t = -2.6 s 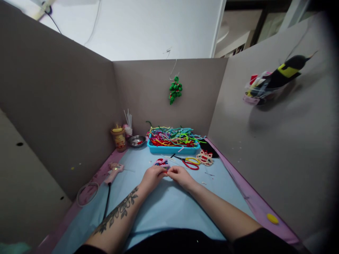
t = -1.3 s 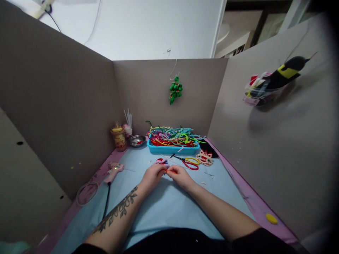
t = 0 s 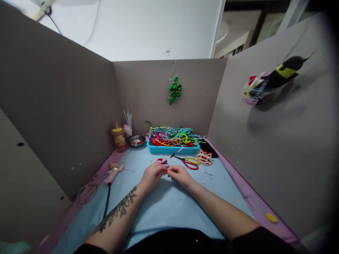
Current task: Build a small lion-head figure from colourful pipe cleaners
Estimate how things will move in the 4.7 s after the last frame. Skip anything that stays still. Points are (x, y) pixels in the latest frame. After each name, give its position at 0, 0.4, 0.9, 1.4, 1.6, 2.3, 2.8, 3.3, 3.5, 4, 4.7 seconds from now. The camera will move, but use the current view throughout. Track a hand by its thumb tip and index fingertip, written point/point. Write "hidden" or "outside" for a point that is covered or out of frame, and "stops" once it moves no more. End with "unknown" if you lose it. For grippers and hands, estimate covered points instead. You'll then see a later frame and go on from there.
orange pipe cleaner strip: (167, 171) (166, 171) (168, 171) (175, 181) (174, 180) (167, 171) (175, 180) (167, 173) (175, 180) (174, 180) (171, 173)

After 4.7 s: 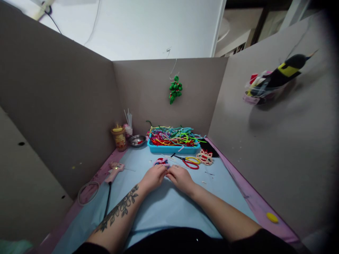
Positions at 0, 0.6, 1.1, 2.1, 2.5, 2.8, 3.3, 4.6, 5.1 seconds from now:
orange pipe cleaner strip: (171, 172) (169, 166) (169, 168) (168, 166) (168, 169) (168, 167) (167, 165) (166, 170) (166, 169)
left hand: (166, 172)/(168, 175) (163, 167)/(165, 163) (165, 168)/(165, 170) (164, 168)/(166, 166) (164, 168)/(165, 172) (163, 167)/(164, 168) (163, 167)/(164, 165) (166, 171)/(166, 171) (166, 170)/(166, 169)
right hand: (167, 174)/(167, 176) (172, 166)/(171, 166) (171, 168)/(169, 167) (170, 167)/(171, 167) (172, 170)/(170, 170) (169, 171)/(168, 165) (169, 167)/(171, 171) (168, 170)/(168, 174) (167, 169)/(167, 172)

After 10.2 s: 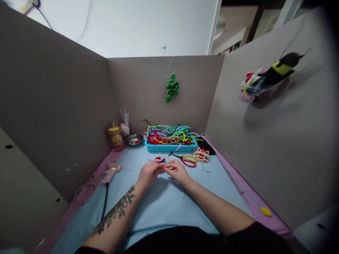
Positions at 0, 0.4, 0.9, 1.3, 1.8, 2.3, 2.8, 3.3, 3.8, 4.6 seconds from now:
left hand: (162, 169)/(164, 168) (163, 169)/(164, 169) (164, 170)/(165, 170) (163, 168)/(164, 168) (164, 169)/(164, 170) (163, 168)/(164, 170) (163, 168)/(165, 169) (161, 166)/(162, 165) (158, 164)/(159, 162) (154, 168)/(155, 168)
right hand: (165, 169)/(164, 167) (165, 169)/(165, 171) (166, 169)/(164, 170) (167, 167)/(165, 167) (167, 167)/(165, 170) (166, 167)/(166, 171) (167, 168)/(166, 170) (168, 166)/(166, 162) (172, 162)/(170, 162) (167, 165)/(165, 165)

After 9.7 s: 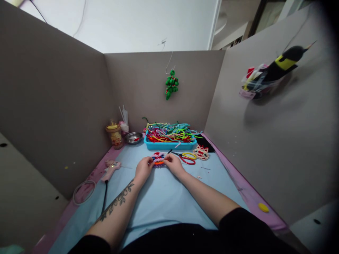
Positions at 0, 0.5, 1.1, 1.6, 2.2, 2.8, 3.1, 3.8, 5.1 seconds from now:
left hand: (153, 164)/(153, 162) (154, 163)/(154, 163) (153, 163)/(153, 163) (152, 163)/(152, 162) (156, 164)/(156, 161) (161, 166)/(162, 166) (160, 166)/(162, 163) (160, 167)/(162, 167) (161, 166)/(161, 166)
right hand: (165, 161)/(165, 160) (165, 161)/(165, 160) (165, 160)/(163, 161) (163, 161)/(163, 161) (164, 164)/(163, 164) (163, 166)/(163, 165) (163, 165)/(163, 165) (162, 166)/(163, 167) (162, 165)/(164, 169)

